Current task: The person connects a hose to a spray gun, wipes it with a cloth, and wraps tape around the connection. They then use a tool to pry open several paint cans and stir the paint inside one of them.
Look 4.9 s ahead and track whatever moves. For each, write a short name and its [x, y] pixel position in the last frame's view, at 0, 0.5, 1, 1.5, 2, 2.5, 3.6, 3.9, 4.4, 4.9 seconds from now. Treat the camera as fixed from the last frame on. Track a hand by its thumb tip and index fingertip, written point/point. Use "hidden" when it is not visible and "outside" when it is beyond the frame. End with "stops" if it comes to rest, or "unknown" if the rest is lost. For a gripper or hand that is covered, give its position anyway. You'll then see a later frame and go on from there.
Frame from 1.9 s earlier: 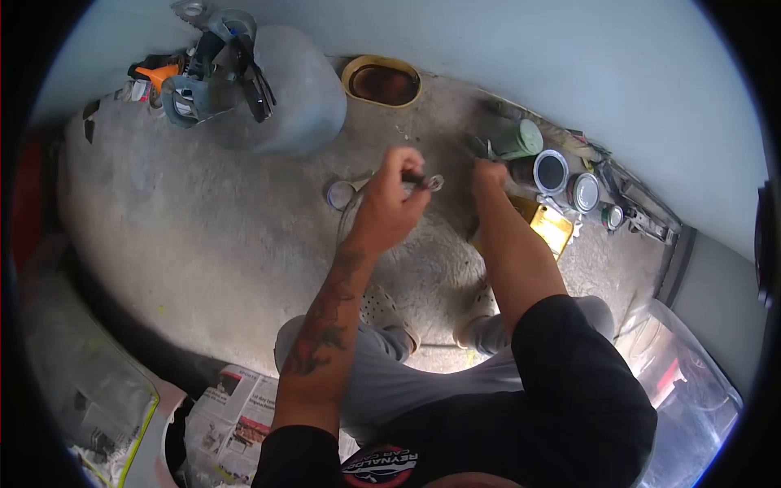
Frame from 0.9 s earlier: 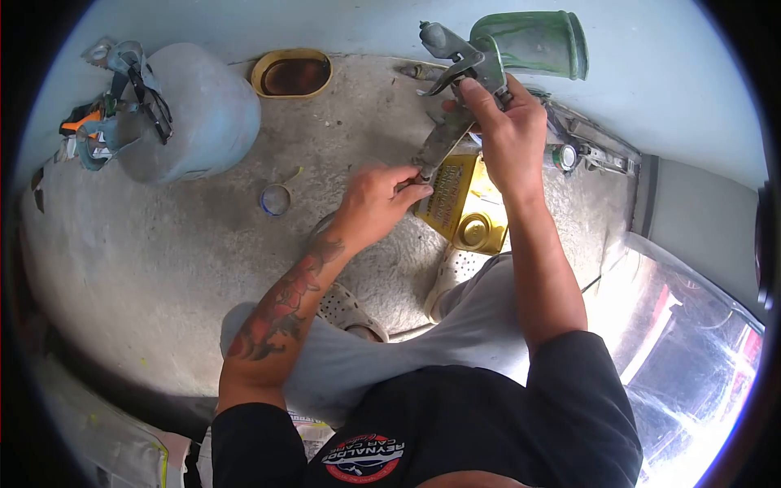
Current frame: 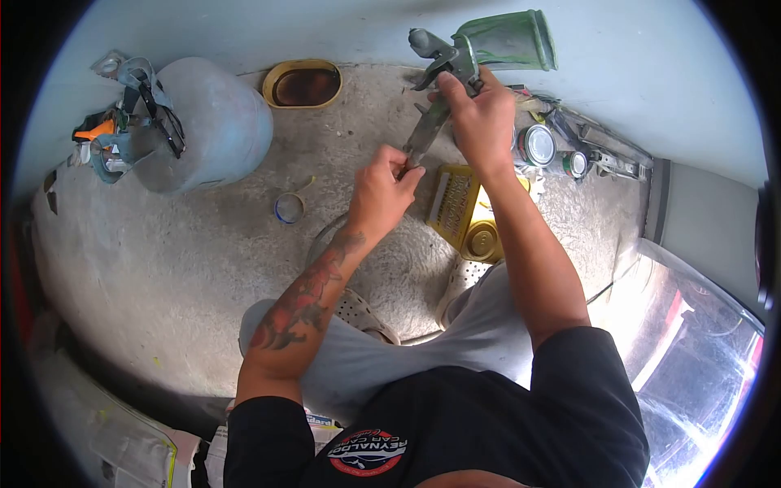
spray gun with green cup: [470, 59] [455, 57] [467, 54] [468, 58] [464, 66] [471, 75] [483, 92] [491, 90] [504, 85] [504, 83]
air hose with metal coupling: [320, 238] [329, 223] [329, 218] [324, 218] [313, 224] [298, 227] [297, 218] [302, 217] [308, 220] [298, 220]
round green cup lid: [544, 40] [533, 38] [546, 42] [546, 46] [540, 53] [544, 68] [556, 95] [560, 98] [568, 93] [567, 94]
left hand: [419, 166]/[410, 157] [416, 163]/[401, 154] [417, 157]/[406, 152] [416, 155]/[403, 149] [412, 159]/[400, 152] [396, 155]/[385, 153] [389, 150]/[382, 148] [397, 154]/[389, 151] [408, 155]/[402, 152] [412, 147]/[397, 142]
right hand: [444, 72]/[450, 78] [433, 76]/[440, 81] [441, 71]/[444, 76] [443, 70]/[444, 73] [442, 76]/[440, 78] [443, 85]/[437, 79] [457, 115]/[453, 89] [468, 107]/[461, 91] [481, 101]/[473, 89] [479, 90]/[478, 81]

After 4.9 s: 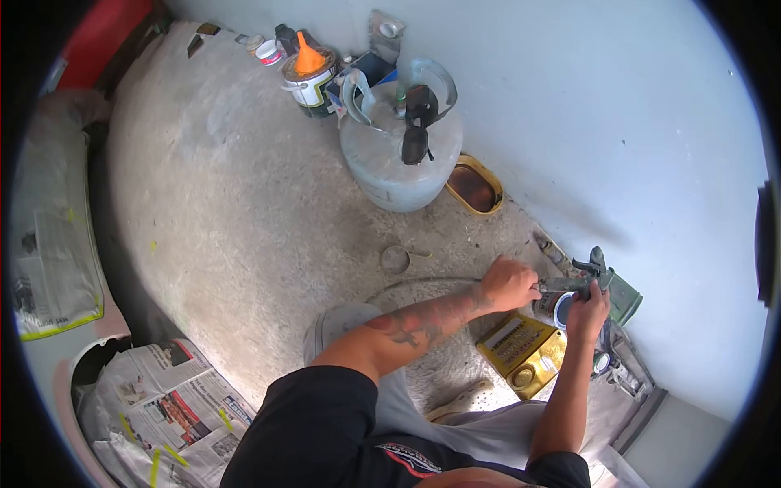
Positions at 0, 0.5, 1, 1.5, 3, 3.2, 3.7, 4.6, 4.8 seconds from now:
spray gun with green cup: [604, 284] [592, 285] [541, 262] [528, 275] [523, 299] [522, 291] [520, 273] [495, 279] [431, 266]
air hose with metal coupling: [427, 279] [420, 284] [460, 299] hidden hidden hidden [447, 292] [443, 321] [395, 308]
round green cup lid: [631, 309] [620, 305] [564, 271] [568, 303] [554, 365] stops
small metal nozzle cap: hidden hidden hidden hidden hidden hidden [556, 303] [571, 304] [570, 312]
left hand: [538, 291]/[529, 281] [523, 300]/[511, 289] [531, 262]/[517, 251] [524, 275]/[512, 257] [519, 301]/[517, 268] [518, 291]/[511, 265] [514, 271]/[508, 254] [493, 268]/[497, 249] [425, 245]/[430, 239]
right hand: [588, 280]/[591, 274] [571, 277]/[577, 275] [513, 294]/[530, 274] [553, 312]/[583, 283] [536, 341]/[532, 330] [535, 326]/[533, 319] [559, 312]/[560, 302] [571, 306]/[576, 294] [566, 314]/[572, 302]

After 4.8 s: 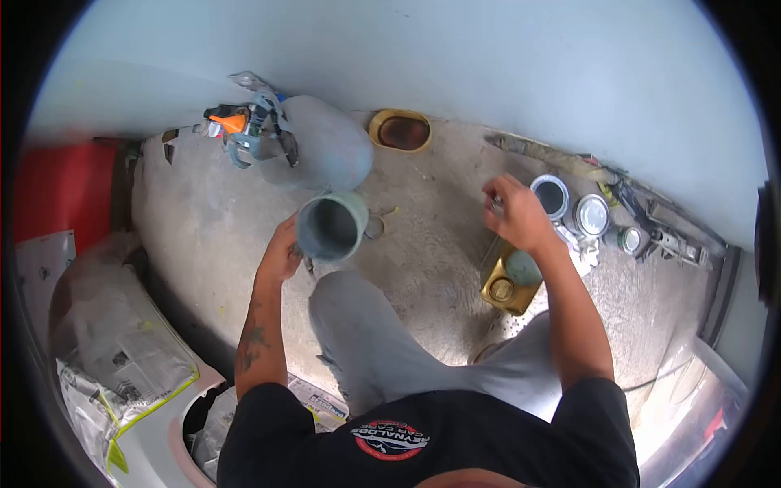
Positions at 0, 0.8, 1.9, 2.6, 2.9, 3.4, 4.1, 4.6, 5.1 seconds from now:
spray gun with green cup: [322, 229] [255, 213] [238, 173] [220, 139] [226, 132] [226, 128] [235, 179] [276, 221] [281, 216]
air hose with metal coupling: [323, 269] [256, 279] [249, 248] [227, 247] [216, 211] [214, 210] [244, 267] [269, 318] [269, 274]
small metal nozzle cap: [495, 204] hidden outside outside outside outside outside outside [387, 188]
left hand: [300, 219]/[316, 210] [245, 219]/[252, 217] [227, 191]/[238, 189] [218, 148]/[215, 148] [230, 144]/[213, 145] [235, 140]/[212, 141] [232, 199]/[225, 195] [266, 240]/[267, 231] [269, 226]/[276, 217]
right hand: [493, 208]/[491, 192] outside outside outside outside outside outside outside [377, 195]/[386, 168]

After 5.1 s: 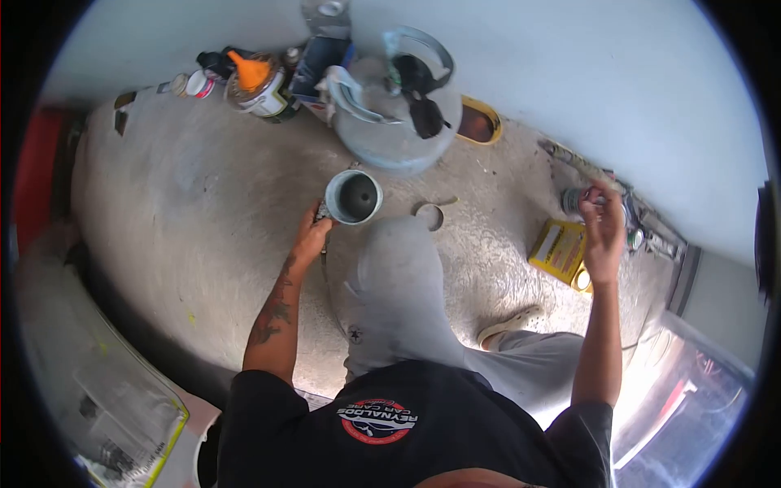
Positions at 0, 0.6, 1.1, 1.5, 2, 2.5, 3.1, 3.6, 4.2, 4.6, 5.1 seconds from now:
spray gun with green cup: [344, 200] [441, 238] [484, 264] [479, 268] [473, 260] [459, 255] [475, 257] [472, 262] stops
small metal nozzle cap: [596, 198] [543, 220] [559, 239] [550, 243] [542, 238] [540, 235] [534, 234] [534, 236] [534, 232] [528, 235] [535, 227]
left hand: [328, 214]/[332, 202] [453, 215]/[459, 207] [514, 251]/[517, 241] [515, 250]/[511, 242] [514, 248]/[510, 236] [490, 243]/[489, 222] [505, 251]/[506, 225] [503, 251]/[507, 228] [504, 251]/[506, 226] [494, 249]/[496, 226] [491, 247]/[493, 222]
right hand: [583, 201]/[590, 179] [539, 228]/[544, 207] [555, 248]/[563, 232] [548, 253]/[556, 237] [540, 248]/[547, 233] [538, 245]/[539, 226] [538, 232]/[536, 204] [541, 231]/[537, 200] [535, 237]/[535, 198] [535, 239]/[539, 196] [532, 240]/[532, 198]

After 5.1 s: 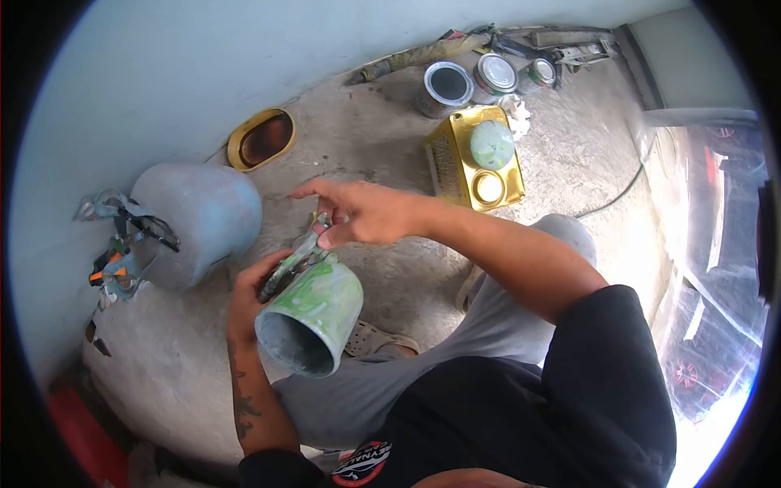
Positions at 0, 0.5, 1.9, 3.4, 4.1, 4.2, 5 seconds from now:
spray gun with green cup: [312, 299] [325, 269] [323, 175] [355, 149] stops
air hose with metal coupling: hidden hidden [296, 315] [303, 290] stops
small metal nozzle cap: [322, 223] [331, 205] hidden hidden hidden hidden [336, 148]
crumpled white rag: [517, 116] [517, 116] [517, 116] [595, 89] [622, 94] [618, 98] [572, 140]
white cloth strip: hidden hidden hidden hidden [541, 19] [527, 5] [304, 26]
left hand: [300, 285]/[294, 251] [285, 279]/[285, 241] [305, 207]/[301, 191] [388, 83]/[378, 64] outside outside outside
right hand: [322, 247]/[296, 193] [308, 196]/[316, 206] [602, 3]/outside [619, 64]/[608, 56] [642, 69]/[636, 58] [633, 71]/[629, 62] [512, 17]/outside

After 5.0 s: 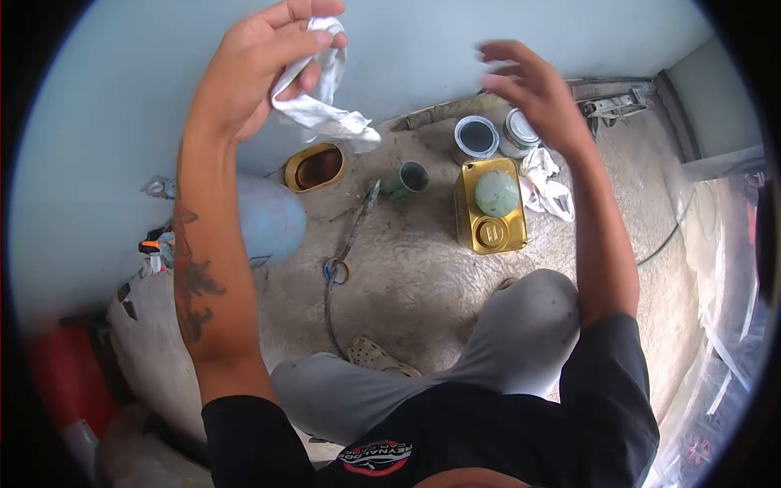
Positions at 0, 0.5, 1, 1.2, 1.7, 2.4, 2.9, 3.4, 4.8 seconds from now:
spray gun with green cup: [397, 185] [397, 185] [397, 185] [397, 185] [397, 185] [397, 185] [393, 186] [390, 188] [316, 234]
air hose with metal coupling: [327, 305] [327, 305] [327, 305] [327, 305] [327, 305] [348, 252] [351, 258] [348, 261] [293, 342]
small metal nozzle cap: [376, 184] [376, 184] [376, 184] [376, 184] [376, 184] [376, 184] [374, 187] [371, 189] [306, 232]
white cloth strip: [311, 104] [308, 158] [301, 208] [283, 210] [291, 232] [389, 275] [384, 270] [369, 260] [349, 266]
left hand: [322, 26]/[334, 11] [281, 166]/[284, 138] [274, 166]/[284, 162] [231, 152]/[245, 148] [282, 207]/[292, 208] [346, 256]/[343, 246] [346, 236]/[351, 236] [339, 230]/[343, 233] [332, 276]/[343, 268]
right hand: [484, 77]/[480, 47] [297, 148]/[312, 148] [293, 214]/[299, 173] [291, 228]/[301, 219] [387, 254]/[391, 230] [376, 253]/[381, 263] [365, 246]/[366, 251] [356, 245]/[358, 250] [360, 230]/[371, 239]

